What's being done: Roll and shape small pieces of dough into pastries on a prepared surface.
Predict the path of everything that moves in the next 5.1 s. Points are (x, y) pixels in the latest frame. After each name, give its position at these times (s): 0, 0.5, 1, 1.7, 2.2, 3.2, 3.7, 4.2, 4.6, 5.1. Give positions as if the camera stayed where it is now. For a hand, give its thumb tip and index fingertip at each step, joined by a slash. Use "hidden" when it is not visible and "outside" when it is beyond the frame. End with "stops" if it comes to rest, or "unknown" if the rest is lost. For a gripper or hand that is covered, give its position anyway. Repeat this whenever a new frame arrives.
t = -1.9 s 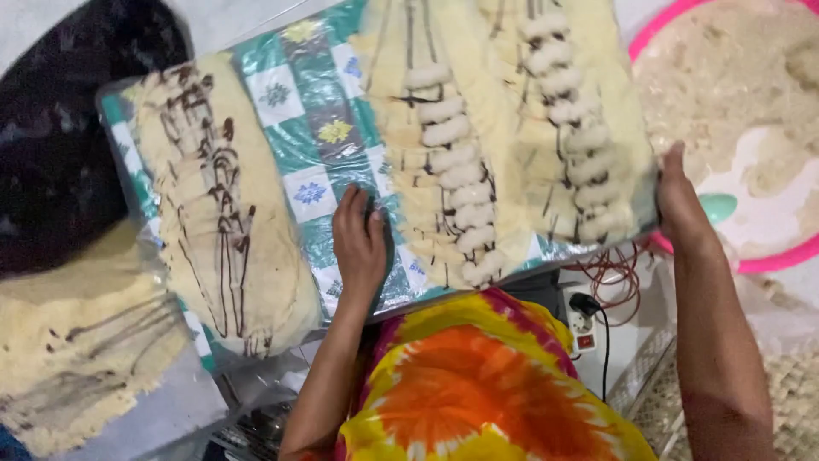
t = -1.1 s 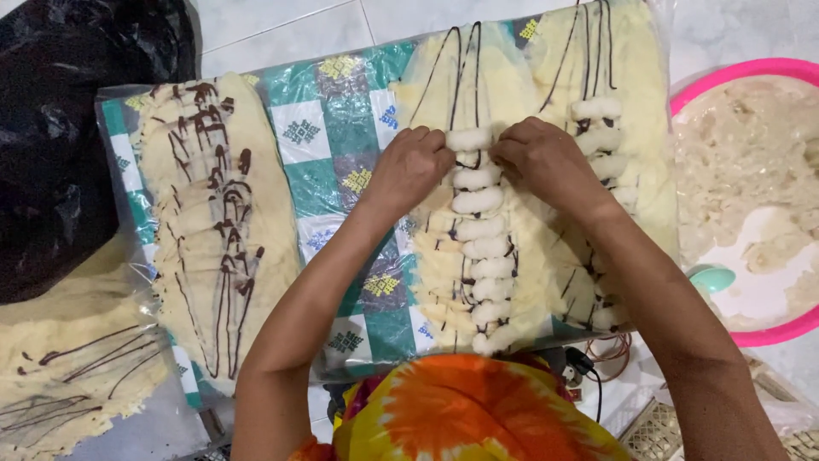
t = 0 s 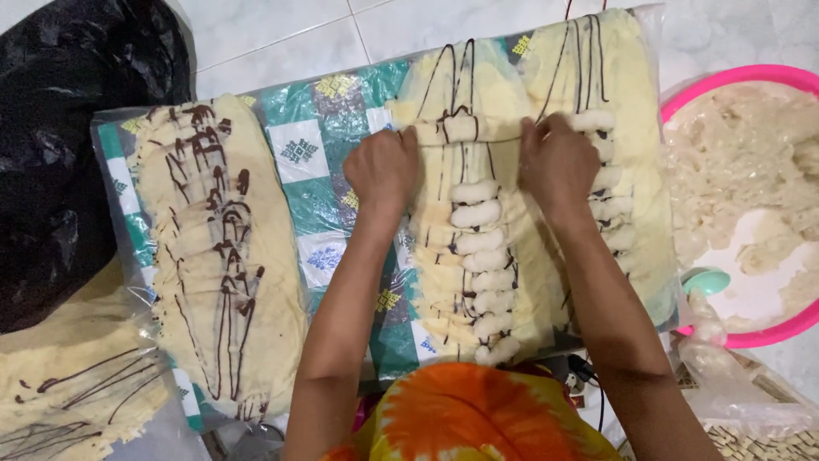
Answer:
chocolate-striped filled pastry: (461, 129) (487, 119) (468, 107) (463, 119) (479, 43) (378, 184) stops
chocolate-striped filled pastry: (475, 192) (475, 192) (475, 192) (475, 192) (475, 192) (475, 192) (482, 159) (474, 157) (475, 155) (469, 146)
left hand: (419, 134)/(403, 159) (475, 145)/(475, 132) (458, 128)/(473, 114) (459, 132)/(463, 119) (461, 49)/(472, 3) (454, 198)/(443, 204) (491, 179)/(483, 143) (465, 178)/(448, 132) (438, 166)/(431, 185) (459, 170)/(459, 148)
right hand: (515, 127)/(532, 141) (498, 132)/(501, 127) (496, 46)/(496, 32) (469, 138)/(475, 109) (499, 23)/(496, 21) (498, 196)/(507, 187) (490, 141)/(497, 134) (493, 175)/(495, 148) (516, 163)/(533, 177) (465, 177)/(474, 167)

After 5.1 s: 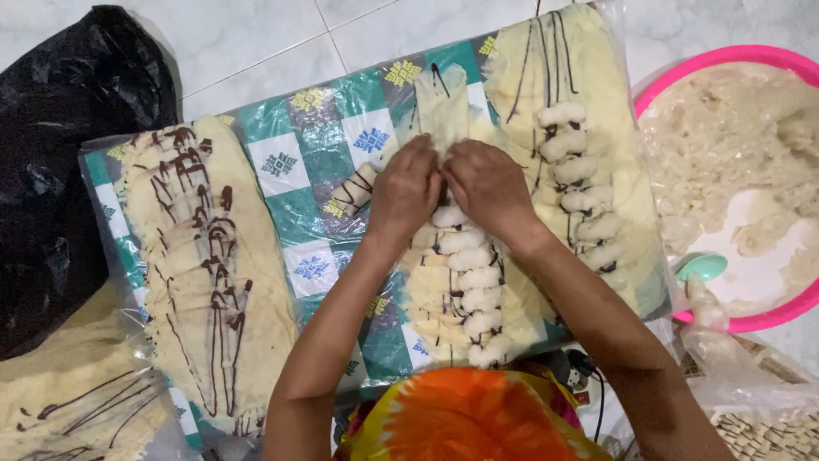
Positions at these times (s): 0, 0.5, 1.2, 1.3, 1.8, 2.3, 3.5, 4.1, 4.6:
chocolate-striped filled pastry: (442, 147) (444, 139) (449, 152) (448, 125) (446, 76) hidden (337, 122) stops
chocolate-striped filled pastry: (450, 215) (450, 215) (450, 215) (450, 215) (450, 215) (459, 217) (445, 190) (469, 179) (459, 177)
left hand: (435, 172)/(433, 150) (449, 160)/(447, 156) (445, 160)/(450, 152) (441, 131)/(433, 115) (423, 65)/(425, 23) (371, 149)/(357, 94) (406, 196)/(388, 166) (463, 196)/(456, 193) (435, 151)/(450, 136)
right hand: (441, 178)/(449, 168) (453, 76)/(446, 73) (456, 171)/(458, 146) (455, 136)/(453, 119) (461, 77)/(457, 51) (495, 228)/(487, 221) (507, 188)/(509, 157) (494, 178)/(504, 176) (501, 169)/(506, 170)

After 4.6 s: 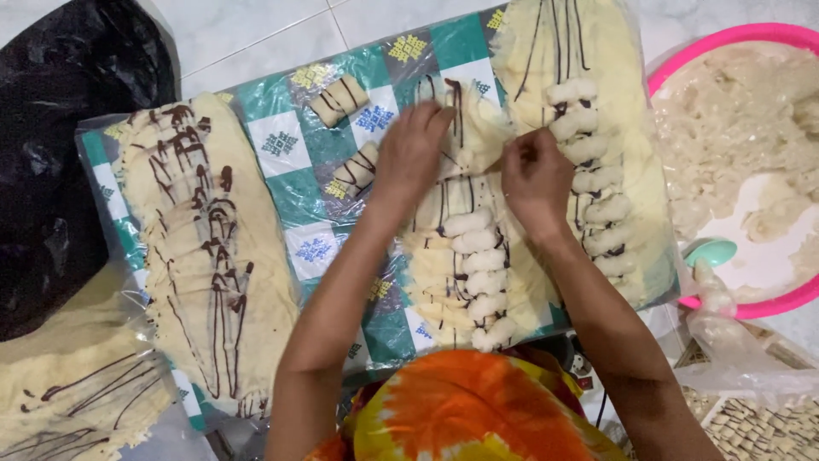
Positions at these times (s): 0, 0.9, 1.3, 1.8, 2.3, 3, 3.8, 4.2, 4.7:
chocolate-striped filled pastry: (463, 156) (457, 156) (451, 152) (446, 152) (439, 126) (454, 77) (360, 64) stops
chocolate-striped filled pastry: (467, 223) (467, 223) (467, 223) (467, 223) (467, 223) (467, 223) (467, 219) (467, 201) (462, 195)
left hand: (438, 129)/(454, 113) (449, 175)/(455, 156) (435, 171)/(447, 160) (443, 184)/(439, 160) (434, 145)/(429, 104) (436, 86)/(455, 42) (451, 228)/(438, 234) (449, 207)/(438, 210) (464, 221)/(451, 175)
right hand: (506, 147)/(512, 149) (467, 164)/(465, 156) (462, 99)/(452, 97) (477, 125)/(459, 107) (448, 131)/(448, 116) (498, 62)/(492, 59) (488, 215)/(498, 208) (493, 208)/(490, 205) (470, 214)/(468, 172)

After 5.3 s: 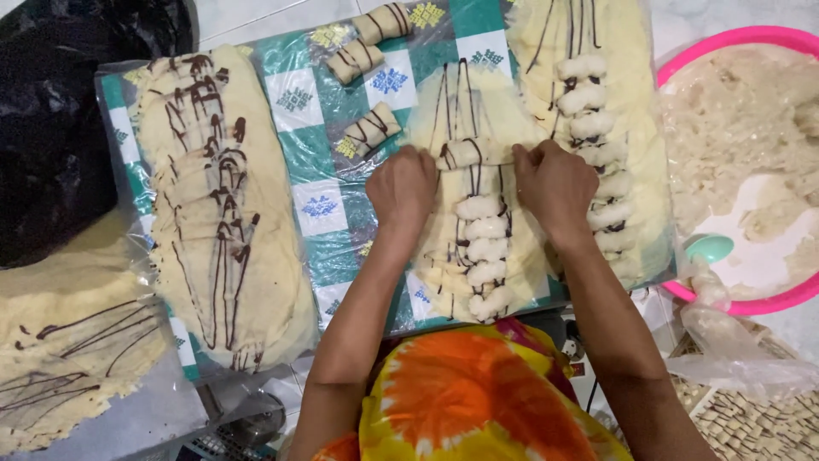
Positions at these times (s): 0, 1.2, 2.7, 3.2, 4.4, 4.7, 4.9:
chocolate-striped filled pastry: (471, 154) (463, 125) hidden (443, 28) stops
chocolate-striped filled pastry: (479, 206) (479, 206) (479, 206) (480, 204) (485, 170) (483, 168) (489, 156)
left hand: (432, 154)/(421, 170) (459, 164)/(469, 150) (465, 43)/outside (462, 215)/(455, 213) (447, 176)/(436, 136) (439, 163)/(428, 174) (496, 180)/(488, 184)
right hand: (511, 154)/(531, 170) (470, 67)/(466, 65) (532, 126)/(521, 123) (509, 213)/(509, 202) (523, 171)/(521, 144) (522, 170)/(538, 180) (525, 168)/(534, 172)

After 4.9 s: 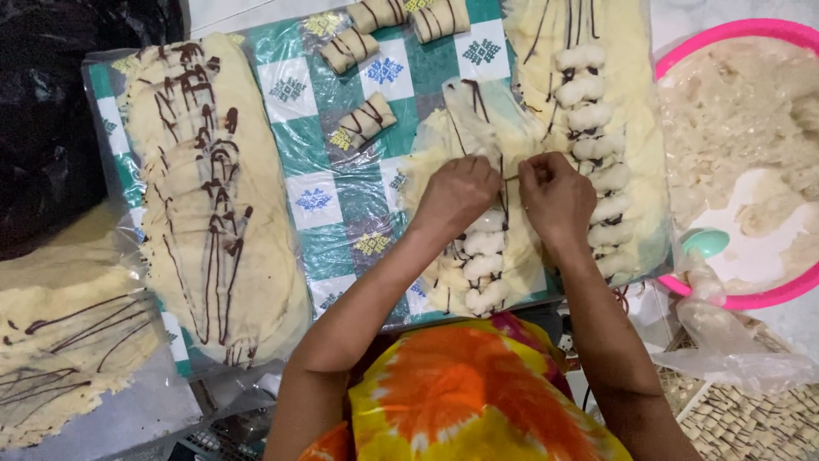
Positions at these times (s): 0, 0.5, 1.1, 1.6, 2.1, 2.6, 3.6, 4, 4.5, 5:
chocolate-striped filled pastry: (486, 151) (482, 154) (477, 149) (478, 120) (474, 93) (445, 43) (400, 58) stops
chocolate-striped filled pastry: (486, 223) (486, 223) (486, 223) (486, 223) (486, 223) (486, 223) (484, 221) (479, 195) (479, 191) (476, 189)
left hand: (493, 176)/(485, 180) (475, 173)/(481, 158) (480, 181)/(484, 164) (475, 147)/(473, 87) (468, 92)/(441, 24) (433, 59)/(442, 12) (464, 235)/(460, 236) (450, 210)/(463, 204) (468, 229)/(456, 173) (434, 197)/(427, 215)
right hand: (523, 164)/(531, 168) (497, 162)/(494, 150) (485, 83)/(482, 80) (488, 128)/(489, 108) (477, 88)/(485, 72) (549, 142)/(541, 123) (508, 228)/(514, 222) (498, 185)/(506, 178) (502, 212)/(495, 170) (516, 190)/(535, 200)

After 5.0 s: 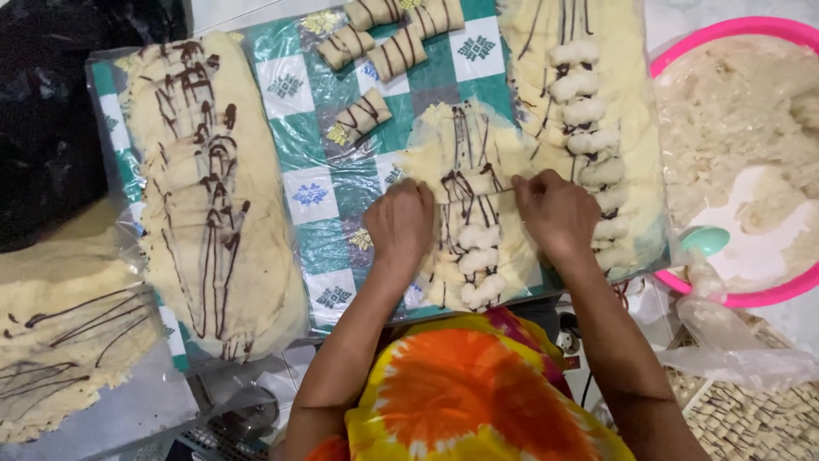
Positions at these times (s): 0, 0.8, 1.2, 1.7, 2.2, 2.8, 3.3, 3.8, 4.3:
chocolate-striped filled pastry: (471, 183) (475, 172) (468, 169) (470, 161) (476, 87) (454, 52) stops
chocolate-striped filled pastry: (479, 237) (479, 237) (479, 237) (479, 237) (479, 237) (479, 237) (480, 237) (476, 215) (477, 209)
left hand: (428, 190)/(421, 209) (473, 190)/(483, 174) (471, 198)/(477, 184) (469, 174)/(465, 154) (473, 111)/(476, 71) (467, 241)/(461, 240) (460, 246)/(457, 245) (459, 222)/(468, 214) (478, 238)/(473, 198)
right hand: (510, 183)/(530, 194) (491, 171)/(490, 166) (473, 119)/(474, 104) (477, 174)/(477, 150) (480, 102)/(483, 67) (512, 242)/(507, 236) (500, 250)/(506, 242) (497, 221)/(500, 212) (483, 229)/(478, 192)

